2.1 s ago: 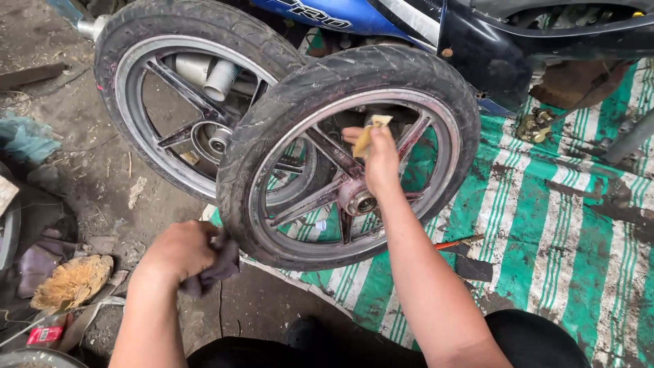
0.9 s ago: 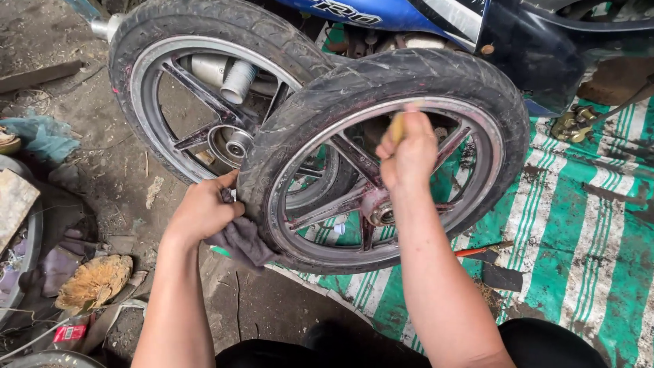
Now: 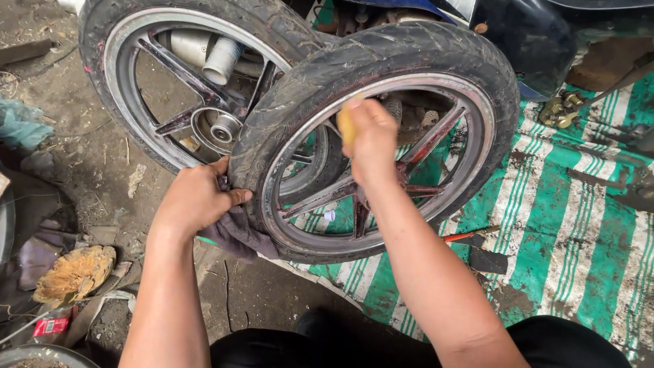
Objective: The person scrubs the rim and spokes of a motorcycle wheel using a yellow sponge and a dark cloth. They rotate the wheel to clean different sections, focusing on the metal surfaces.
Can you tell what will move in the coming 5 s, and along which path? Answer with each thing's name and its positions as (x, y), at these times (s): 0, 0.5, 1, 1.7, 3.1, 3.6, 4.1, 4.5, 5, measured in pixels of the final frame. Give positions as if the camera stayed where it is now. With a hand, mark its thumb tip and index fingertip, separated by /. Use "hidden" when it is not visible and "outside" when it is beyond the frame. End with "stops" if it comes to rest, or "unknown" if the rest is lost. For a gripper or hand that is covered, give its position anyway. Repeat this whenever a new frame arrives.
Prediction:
yellow scrubbing sponge: (346, 123) (363, 116) (392, 106) (272, 209) (296, 175) (301, 155) (341, 127) (378, 103) (326, 133)
right hand: (354, 99)/(348, 108) (376, 96)/(371, 99) (407, 84)/(398, 98) (273, 198)/(277, 208) (303, 156)/(304, 175) (310, 136)/(308, 160) (357, 111)/(349, 124) (399, 84)/(380, 92) (340, 111)/(330, 131)

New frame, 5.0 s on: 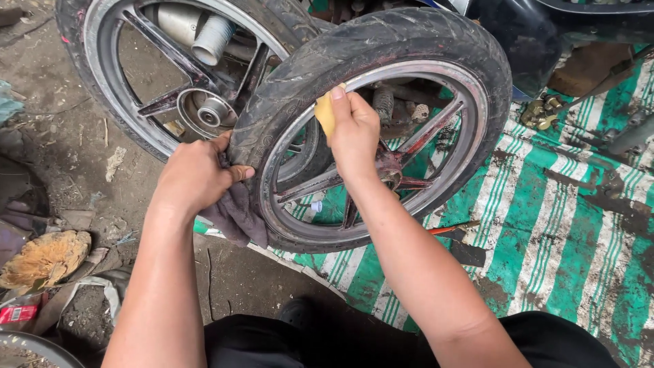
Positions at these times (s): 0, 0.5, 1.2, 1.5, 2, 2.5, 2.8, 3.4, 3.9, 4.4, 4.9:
yellow scrubbing sponge: (325, 112) (339, 100) (411, 74) (446, 77) (367, 94) (366, 94) (441, 84) (449, 86) (442, 81) (418, 79) (359, 98)
dark purple-gray cloth: (235, 214) (232, 214) (236, 211) (236, 211) (236, 206) (240, 207) (244, 208) stops
right hand: (340, 91)/(329, 111) (352, 79)/(343, 96) (433, 54)/(413, 63) (471, 68)/(450, 71) (382, 75)/(371, 82) (381, 73)/(370, 82) (462, 72)/(448, 70) (469, 82)/(461, 76) (465, 74)/(452, 71) (442, 62)/(426, 62) (379, 77)/(364, 81)

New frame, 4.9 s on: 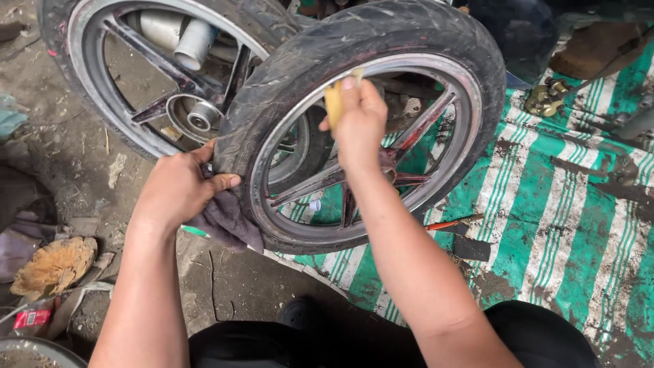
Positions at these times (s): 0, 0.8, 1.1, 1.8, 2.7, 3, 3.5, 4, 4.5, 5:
motorcycle wheel with reddish hub: (360, 131) (360, 128) (358, 130) (346, 132) (336, 130) (332, 129) (321, 136) (323, 134) (337, 133) (349, 138)
yellow scrubbing sponge: (334, 102) (261, 205) (273, 169) (258, 191) (274, 235) (270, 234) (254, 220) (252, 197) (259, 199) (278, 233)
dark purple-gray cloth: (227, 220) (225, 225) (222, 227) (217, 228) (214, 228) (214, 229) (213, 232) (212, 233) (215, 233) (219, 227)
left hand: (235, 183)/(217, 148) (236, 181)/(216, 147) (238, 183)/(215, 145) (229, 181)/(204, 145) (229, 180)/(201, 141) (226, 177)/(199, 141) (225, 179)/(203, 155) (224, 179)/(201, 151) (225, 179)/(206, 146) (226, 178)/(209, 145)
right hand: (353, 80)/(338, 85) (258, 203)/(267, 217) (279, 150)/(278, 169) (259, 182)/(272, 195) (277, 232)/(276, 226) (271, 232)/(277, 230) (254, 214)/(261, 220) (251, 184)/(261, 191) (260, 187)/(261, 195) (279, 232)/(290, 233)

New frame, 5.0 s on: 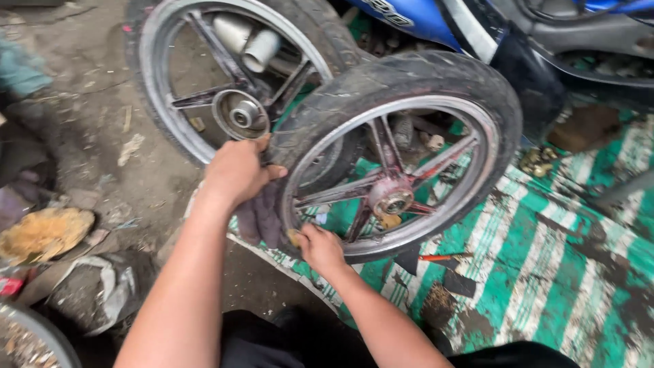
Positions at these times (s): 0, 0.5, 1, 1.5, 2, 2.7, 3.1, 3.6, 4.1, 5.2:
motorcycle wheel with reddish hub: (392, 160) (390, 159) (396, 154) (399, 157) (399, 156) (398, 156) (399, 155) (398, 156) (397, 155) (381, 173)
yellow scrubbing sponge: (295, 237) (363, 131) (303, 245) (313, 252) (313, 252) (303, 247) (289, 198) (310, 252) (326, 163) hidden
left hand: (279, 173)/(266, 142) (283, 177)/(265, 143) (283, 176)/(267, 143) (283, 177)/(266, 143) (282, 175)/(267, 142) (283, 175)/(267, 142) (284, 175)/(267, 143) (284, 176)/(268, 143) (285, 170)/(272, 137) (292, 187)/(243, 147)
right hand: (297, 236)/(306, 239) (374, 120)/(373, 127) (304, 243)/(313, 246) (316, 251)/(324, 253) (316, 250)/(322, 253) (308, 246)/(314, 246) (296, 194)/(299, 196) (313, 248)/(320, 250) (341, 156)/(337, 159) (441, 174)/(432, 167)

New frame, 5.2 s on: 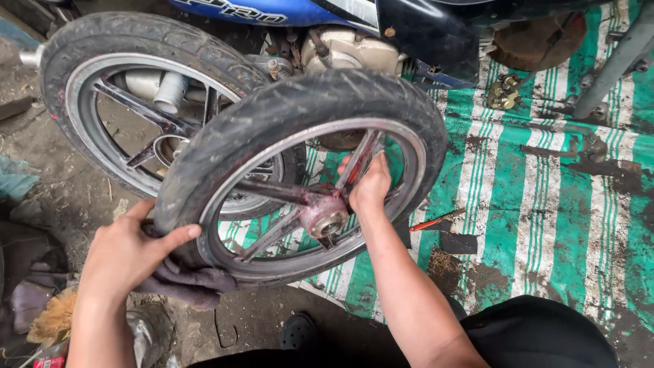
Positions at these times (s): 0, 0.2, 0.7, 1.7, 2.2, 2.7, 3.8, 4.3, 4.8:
motorcycle wheel with reddish hub: (305, 180) (321, 185) (315, 168) (303, 167) (307, 161) (305, 162) (303, 165) (301, 164) (297, 167)
yellow scrubbing sponge: hidden hidden (294, 156) (288, 149) (244, 206) (247, 192) (230, 227) (239, 212) (245, 198)
dark purple-gray cloth: (189, 281) (196, 294) (183, 323) (171, 269) (172, 265) (171, 269) (171, 275) (166, 282) (168, 280)
left hand: (199, 234)/(148, 208) (196, 265)/(172, 234) (213, 281)/(193, 259) (191, 220)/(172, 189) (197, 215)/(176, 184) (195, 217)/(176, 186) (195, 214)/(175, 184) (193, 215)/(173, 186) (191, 215)/(170, 186)
right hand: (379, 155)/(367, 150) (381, 170)/(380, 150) (294, 143)/(298, 153) (295, 137)/(293, 141) (244, 182)/(246, 194) (251, 171)/(249, 183) (227, 210)/(230, 223) (243, 188)/(241, 197) (253, 172)/(249, 183)

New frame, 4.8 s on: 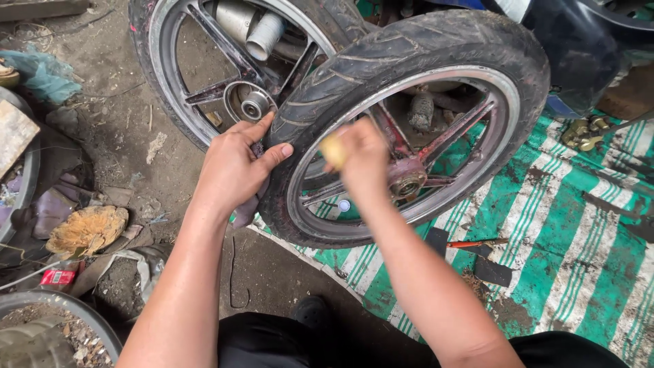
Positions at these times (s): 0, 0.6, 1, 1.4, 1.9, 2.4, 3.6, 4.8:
motorcycle wheel with reddish hub: (402, 132) (393, 134) (392, 135) (390, 140) (391, 135) (395, 128) stops
yellow scrubbing sponge: (333, 150) (314, 157) (348, 166) (366, 205) (335, 136) (378, 98) (383, 95) (358, 111)
right hand: (349, 127)/(342, 137) (321, 139)/(321, 149) (337, 169)/(344, 157) (371, 194)/(378, 189) (333, 132)/(341, 126) (377, 106)/(386, 99) (387, 104)/(391, 97) (361, 117)/(362, 108)

